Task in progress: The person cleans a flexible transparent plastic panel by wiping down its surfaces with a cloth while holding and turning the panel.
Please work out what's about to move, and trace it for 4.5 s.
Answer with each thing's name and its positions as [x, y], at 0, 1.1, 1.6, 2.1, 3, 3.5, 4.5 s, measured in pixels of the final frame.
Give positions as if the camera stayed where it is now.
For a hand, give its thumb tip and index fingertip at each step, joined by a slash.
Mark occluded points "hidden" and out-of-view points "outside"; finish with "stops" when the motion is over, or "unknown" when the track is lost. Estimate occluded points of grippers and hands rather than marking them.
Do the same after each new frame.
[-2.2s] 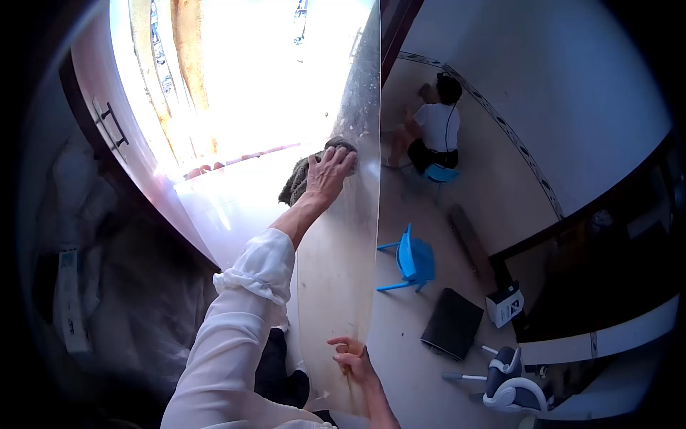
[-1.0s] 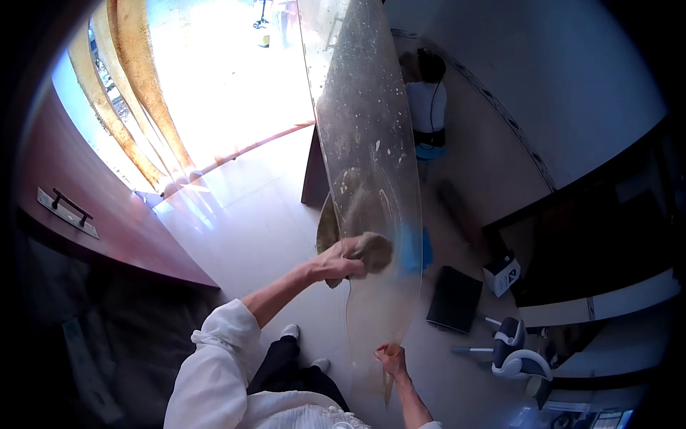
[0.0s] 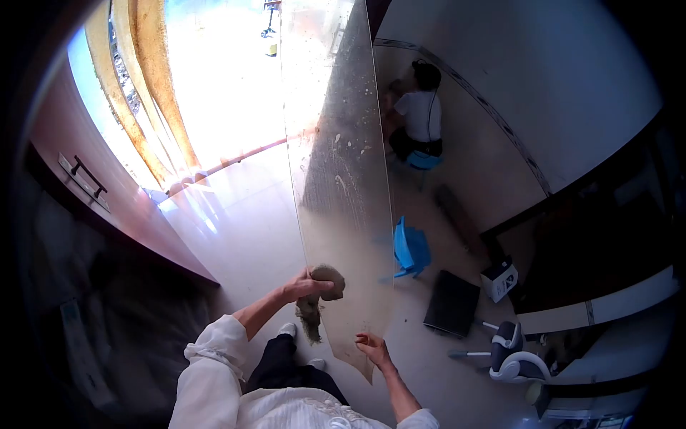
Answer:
grey-green cloth: [318, 295] [293, 231] [284, 218] [283, 243] [299, 162] [285, 178] [287, 112]
flexible transparent plastic panel: [341, 182] [318, 156] [327, 162] [327, 163] [334, 142] [342, 147] [326, 154]
left hand: [333, 286]/[337, 280] [289, 225]/[312, 222] [294, 191]/[300, 187] [302, 251]/[302, 248] [309, 146]/[302, 151] [307, 151]/[305, 164] [302, 122]/[294, 116]
right hand: [357, 344]/[356, 335] [331, 244]/[328, 249] [342, 243]/[341, 256] [353, 243]/[353, 253] [350, 256]/[349, 269] [362, 255]/[360, 270] [348, 252]/[348, 269]

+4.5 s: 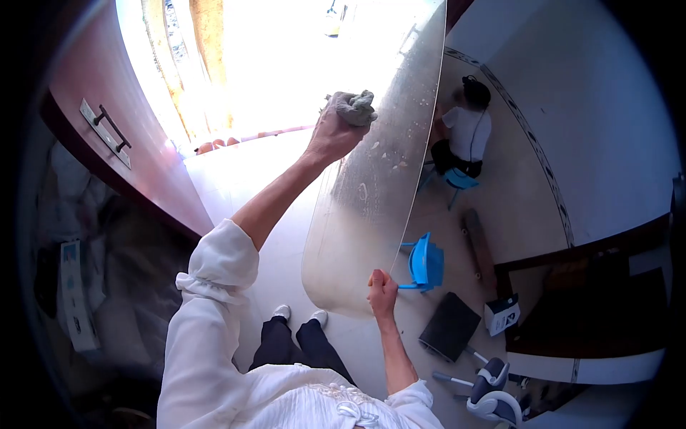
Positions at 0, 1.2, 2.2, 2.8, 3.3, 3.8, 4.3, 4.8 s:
grey-green cloth: [354, 108] [298, 189] [356, 172] [309, 183] [331, 136] [321, 193] [319, 192] [320, 170]
flexible transparent plastic panel: [381, 161] [390, 144] [399, 138] [376, 73] [370, 83] [365, 106] [365, 113] [363, 103]
left hand: [369, 125]/[360, 115] [295, 155]/[302, 154] [363, 147]/[374, 148] [323, 176]/[329, 174] [309, 99]/[339, 111] [332, 198]/[332, 197] [327, 184]/[332, 182] [330, 171]/[335, 167]
right hand: [379, 269]/[373, 285] [385, 274]/[378, 289] [386, 275]/[380, 290] [394, 154]/[378, 153] [364, 169]/[359, 179] [377, 171]/[372, 183] [375, 167]/[369, 181] [375, 174]/[365, 180]

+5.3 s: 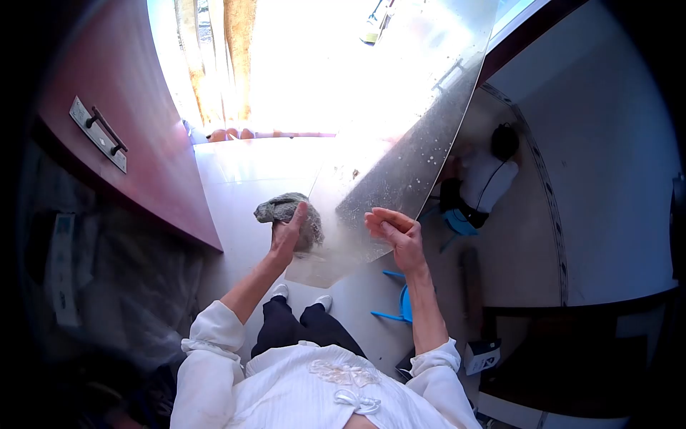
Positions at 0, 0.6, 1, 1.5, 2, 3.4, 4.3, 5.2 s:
grey-green cloth: [293, 219] [361, 206] [348, 217] [370, 198] [329, 192] [330, 165] [364, 167] [309, 167]
flexible transparent plastic panel: [397, 139] [418, 143] [423, 144] [428, 143] [405, 132] [414, 111] [401, 126] [413, 119]
left hand: [311, 207]/[307, 206] [387, 204]/[387, 189] [355, 203]/[351, 193] [375, 183]/[374, 173] [353, 168]/[352, 174] [324, 121]/[333, 131] [373, 166]/[376, 165] [338, 162]/[329, 154]
right hand: [383, 224]/[376, 210] [381, 238]/[379, 228] [401, 238]/[400, 225] [391, 244]/[389, 235] [413, 208]/[409, 194] [412, 161]/[403, 162] [413, 162]/[405, 165] [403, 181]/[389, 181]

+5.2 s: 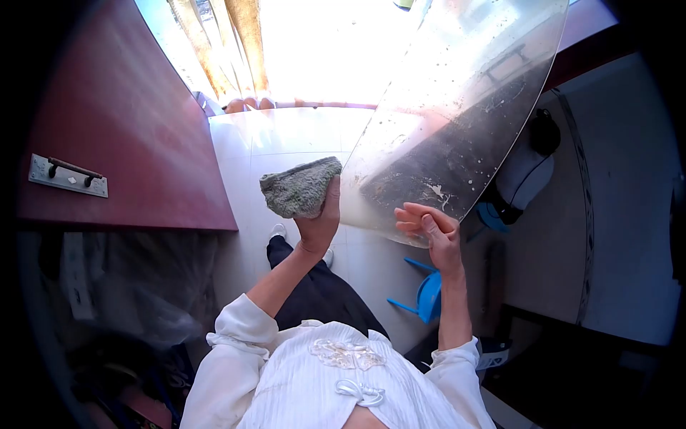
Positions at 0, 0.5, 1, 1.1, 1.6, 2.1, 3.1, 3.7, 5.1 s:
grey-green cloth: [300, 188] [355, 205] [325, 183] [335, 185] [372, 190] [374, 187] [376, 190] [364, 187] [323, 184]
flexible transparent plastic panel: [450, 123] [467, 117] [449, 129] [449, 128] [458, 135] [466, 141] [467, 147] [452, 131] [453, 87]
left hand: [339, 181]/[328, 169] [379, 217]/[380, 206] [350, 181]/[347, 172] [354, 173]/[357, 165] [393, 203]/[391, 184] [387, 203]/[387, 190] [387, 206]/[393, 195] [376, 201]/[384, 192] [368, 181]/[363, 163]
right hand: [424, 215]/[407, 208] [423, 225]/[410, 219] [433, 227]/[417, 228] [437, 226]/[421, 228] [437, 218]/[423, 221] [434, 224]/[421, 227] [433, 227]/[420, 232] [451, 224]/[415, 216] [392, 139]/[341, 138]

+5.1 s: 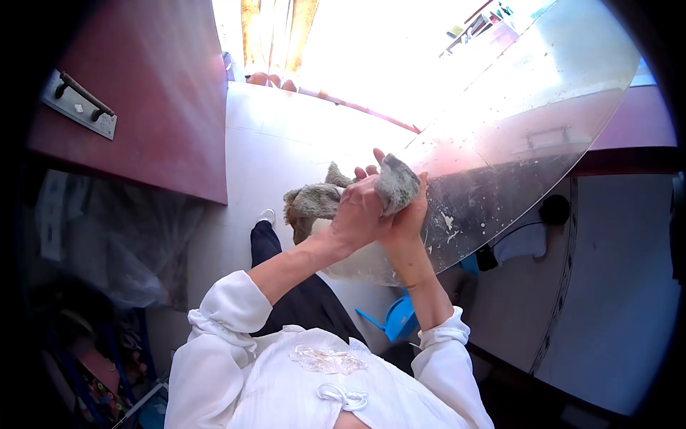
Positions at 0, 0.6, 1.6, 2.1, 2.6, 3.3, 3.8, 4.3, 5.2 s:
grey-green cloth: [348, 195] [382, 174] [362, 214] [371, 211] [387, 209] [380, 186] [471, 134] [384, 192] [329, 211]
flexible transparent plastic panel: [498, 145] [497, 160] [489, 174] [504, 156] [518, 144] [507, 152] [497, 144] [474, 140] [478, 106]
left hand: [393, 205]/[394, 187] [403, 182]/[397, 174] [396, 234]/[393, 221] [391, 221]/[403, 190] [433, 177]/[452, 149] [403, 136]/[403, 152] [476, 117]/[471, 133] [399, 199]/[399, 194] [342, 227]/[331, 230]
right hand: [428, 172]/[378, 155] [435, 185]/[386, 166] [434, 191]/[386, 176] [434, 188]/[392, 174] [437, 188]/[400, 163] [441, 189]/[400, 174] [507, 227]/[463, 183] [457, 192]/[444, 197] [471, 166]/[467, 163]

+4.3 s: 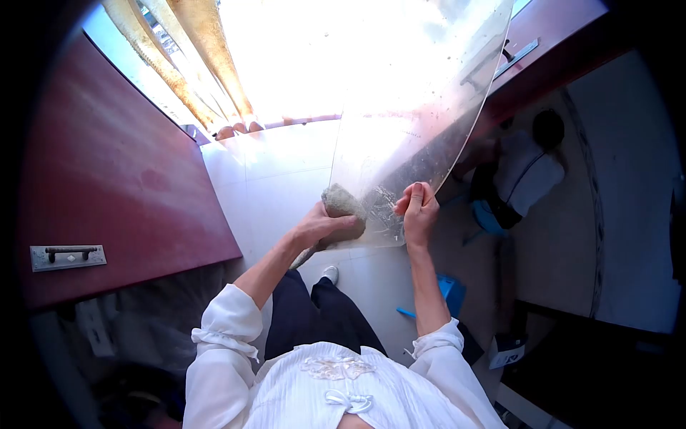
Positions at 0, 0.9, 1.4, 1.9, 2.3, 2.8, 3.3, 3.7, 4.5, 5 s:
grey-green cloth: [339, 217] [313, 244] [265, 211] [263, 205] [218, 186] [185, 181] [180, 116] [221, 45] [225, 17] outside
flexible transparent plastic panel: [413, 118] [396, 79] [432, 11] outside outside outside outside outside [363, 1] outside
left hand: [356, 219]/[358, 211] [331, 255]/[323, 260] [243, 182]/[260, 190] [238, 155]/[273, 155] [173, 158]/[187, 157] [178, 187]/[190, 174] [166, 116]/[185, 99] [209, 43]/[219, 38] [217, 11]/[223, 14] outside
right hand: [416, 184]/[405, 195] [417, 151]/[412, 148] [412, 142]/[410, 144] [280, 202]/[274, 185] [273, 157]/[275, 159] [162, 125]/[168, 130] [235, 82]/[239, 69] outside outside outside

